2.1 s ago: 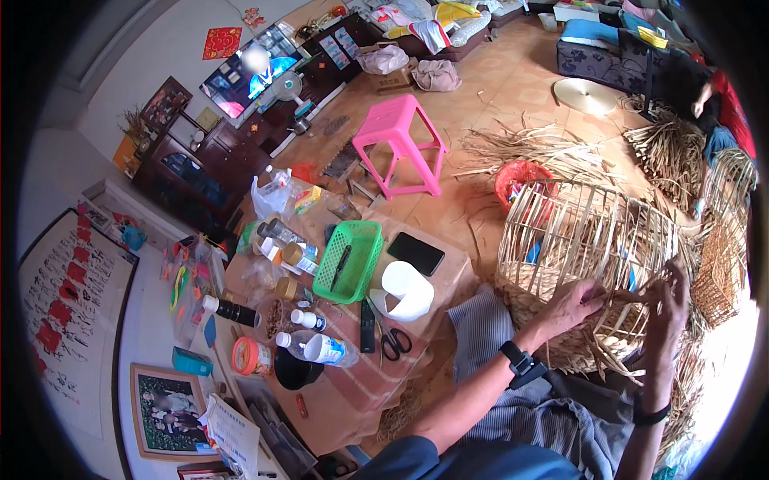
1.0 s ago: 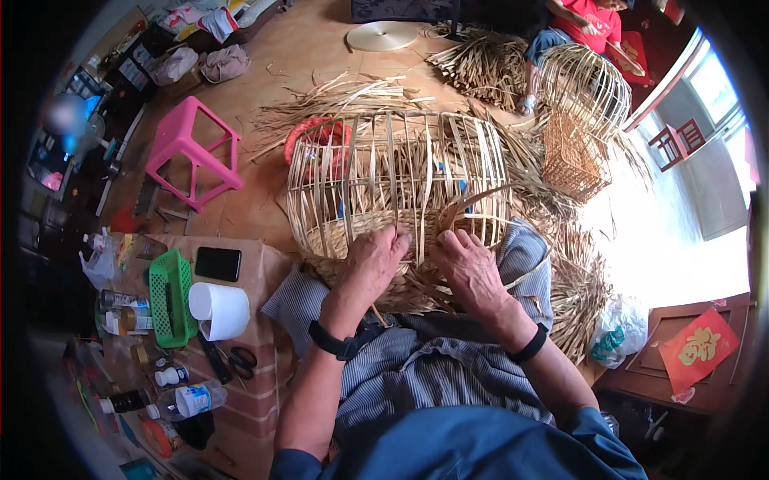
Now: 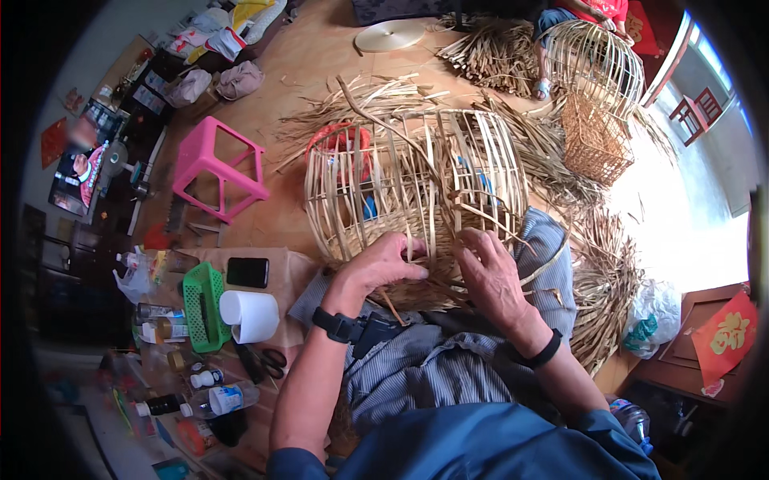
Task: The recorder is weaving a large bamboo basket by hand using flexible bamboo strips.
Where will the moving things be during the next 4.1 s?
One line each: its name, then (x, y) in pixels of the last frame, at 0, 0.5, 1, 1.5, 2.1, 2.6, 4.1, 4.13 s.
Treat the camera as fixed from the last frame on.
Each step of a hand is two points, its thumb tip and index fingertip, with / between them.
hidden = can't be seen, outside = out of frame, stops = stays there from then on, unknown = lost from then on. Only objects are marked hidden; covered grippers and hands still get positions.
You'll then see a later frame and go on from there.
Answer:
flexible tan weaving strand: (427, 166) (440, 184) (441, 191) (443, 197) (445, 221) (454, 281) (448, 281) (446, 282)
left hand: (423, 278)/(428, 264) (431, 273)/(428, 263) (434, 266)/(431, 254) (439, 262)/(435, 252) (440, 263)/(432, 252) (438, 269)/(431, 257) (430, 264)/(444, 248) (428, 263)/(444, 247)
right hand: (465, 269)/(457, 249) (459, 278)/(458, 256) (445, 275)/(452, 269) (450, 271)/(457, 275) (446, 288)/(451, 272) (465, 310)/(456, 296) (461, 294)/(472, 297) (461, 295)/(472, 297)

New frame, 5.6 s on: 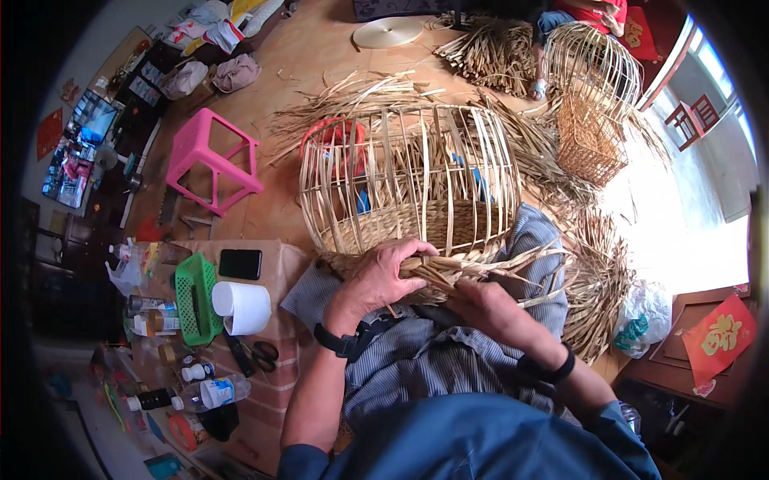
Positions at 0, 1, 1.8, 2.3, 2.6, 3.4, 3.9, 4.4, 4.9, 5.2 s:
flexible tan weaving strand: (493, 266) (474, 226) (451, 192) (485, 226) (460, 243) (445, 247) (444, 255) (464, 248) (494, 270) (500, 275)
left hand: (426, 282)/(432, 255) (444, 260)/(434, 247) (445, 245)/(440, 245) (450, 238)/(443, 238) (445, 238)/(441, 236) (450, 245)/(446, 241) (454, 252)/(444, 243) (454, 252)/(447, 246) (455, 253)/(446, 247) (461, 252)/(445, 249)
right hand: (450, 304)/(454, 294) (471, 218)/(468, 230) (459, 214)/(460, 205) (476, 233)/(485, 222) (471, 244)/(464, 225) (464, 249)/(468, 242) (471, 265)/(479, 260) (473, 280)/(476, 272) (529, 307)/(535, 302) (524, 234)/(528, 233)

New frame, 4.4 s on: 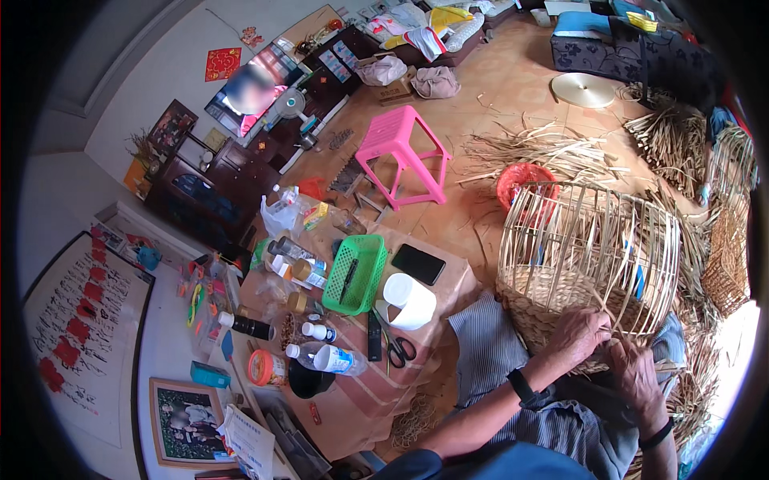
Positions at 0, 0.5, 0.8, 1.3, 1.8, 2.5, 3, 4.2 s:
large bamboo basket frame, partly woven: (586, 270) (587, 271) (587, 271) (585, 268) (587, 268) (606, 268) (602, 263) (596, 263)
flexible tan weaving strand: (613, 334) (621, 363) (628, 370) hidden hidden (616, 401) stops
flat dried straw strip: hidden hidden hidden hidden hidden hidden (614, 440) (629, 413)
left hand: (606, 334)/(603, 327) (607, 336)/(603, 328) (611, 337)/(601, 329) (611, 333)/(599, 328) (594, 317)/(581, 310) (547, 285)/(552, 278) (535, 276)/(536, 272) (524, 273)/(528, 269)
right hand: (608, 365)/(614, 359) (631, 408)/(638, 406) (660, 340)/(662, 341) (641, 321)/(645, 327) (632, 314)/(634, 311) (646, 456)/(645, 458) (604, 451)/(604, 451) (624, 434)/(623, 437)

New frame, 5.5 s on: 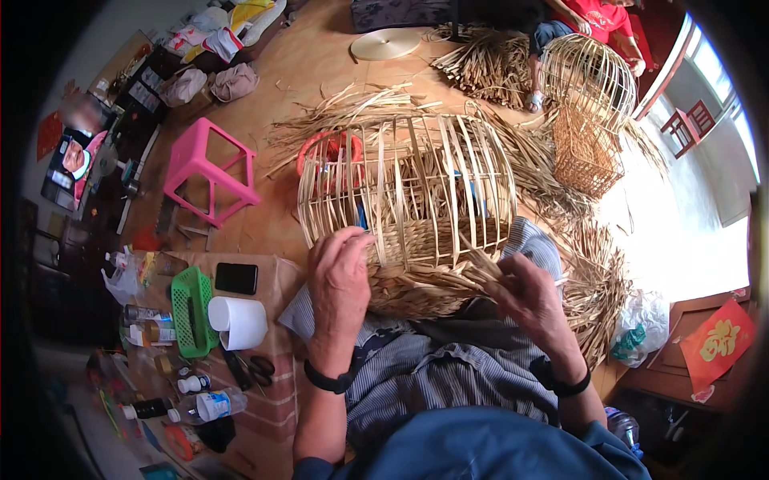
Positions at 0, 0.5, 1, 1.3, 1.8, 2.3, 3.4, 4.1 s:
flat dried straw strip: (487, 266) (430, 248) (422, 241) (417, 260) (458, 268) (437, 269) (458, 275) (434, 252)
left hand: (361, 254)/(366, 239) (398, 260)/(401, 242) (399, 263)/(402, 242) (395, 268)/(397, 262) (399, 268)/(402, 255) (404, 268)/(413, 257) (427, 277)/(421, 268) (413, 271)/(401, 266)
right hand: (487, 286)/(494, 280) (428, 255)/(441, 243) (415, 256)/(431, 253) (414, 275)/(426, 266) (462, 283)/(472, 262) (450, 303)/(450, 273) (492, 274)/(484, 291) (435, 285)/(434, 260)

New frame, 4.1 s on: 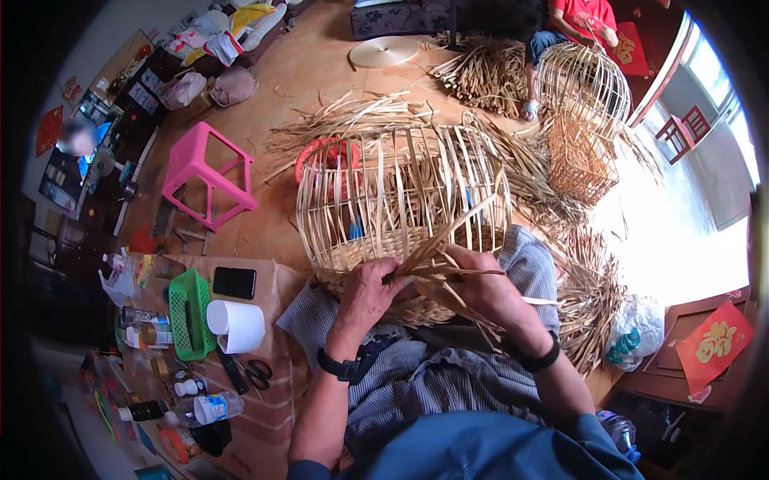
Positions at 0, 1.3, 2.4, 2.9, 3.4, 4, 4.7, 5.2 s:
flat dried straw strip: (430, 258) hidden (449, 300) (443, 318) (452, 318) stops
left hand: (410, 277)/(398, 272) (426, 258)/(423, 259) (435, 262)/(420, 267) (434, 271)/(422, 265) (385, 260)/(391, 248) (411, 283)/(410, 251) (436, 271)/(433, 252) (432, 256)/(431, 244)
right hand: (431, 290)/(430, 266) (445, 226)/(437, 208) (454, 275)/(456, 246) (454, 292)/(453, 274) (452, 289)/(452, 301) (624, 261)/(616, 262) (470, 267)/(471, 259) (449, 256)/(451, 253)

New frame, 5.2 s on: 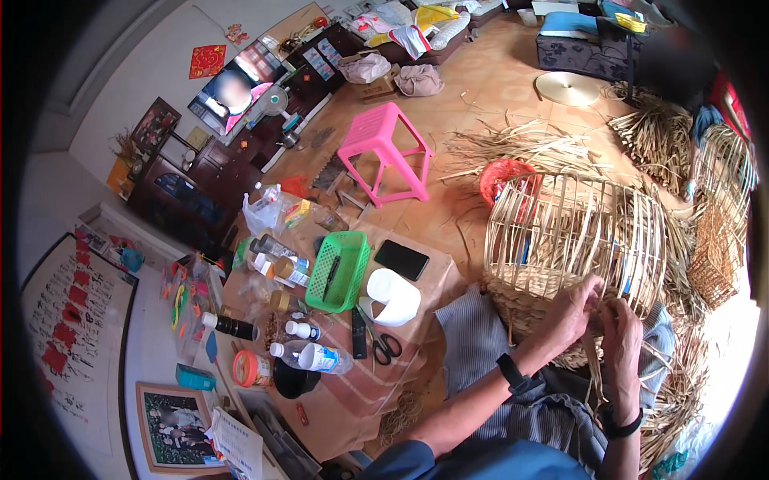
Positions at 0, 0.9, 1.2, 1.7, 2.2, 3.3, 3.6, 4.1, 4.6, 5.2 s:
left hand: (593, 305)/(598, 294) (581, 314)/(583, 311) (586, 320)/(583, 316) (589, 316)/(592, 293) (590, 316)/(590, 303) (591, 317)/(595, 309) (596, 317)/(592, 303) (599, 317)/(594, 307) (595, 316)/(599, 307) (593, 315)/(590, 303)
right hand: (606, 310)/(608, 308) (588, 327)/(603, 321) (605, 334)/(615, 326) (612, 351)/(617, 353) (606, 360)/(619, 348) (591, 345)/(601, 344) (603, 328)/(615, 331) (599, 331)/(609, 336) (598, 326)/(609, 334) (603, 325)/(613, 336)

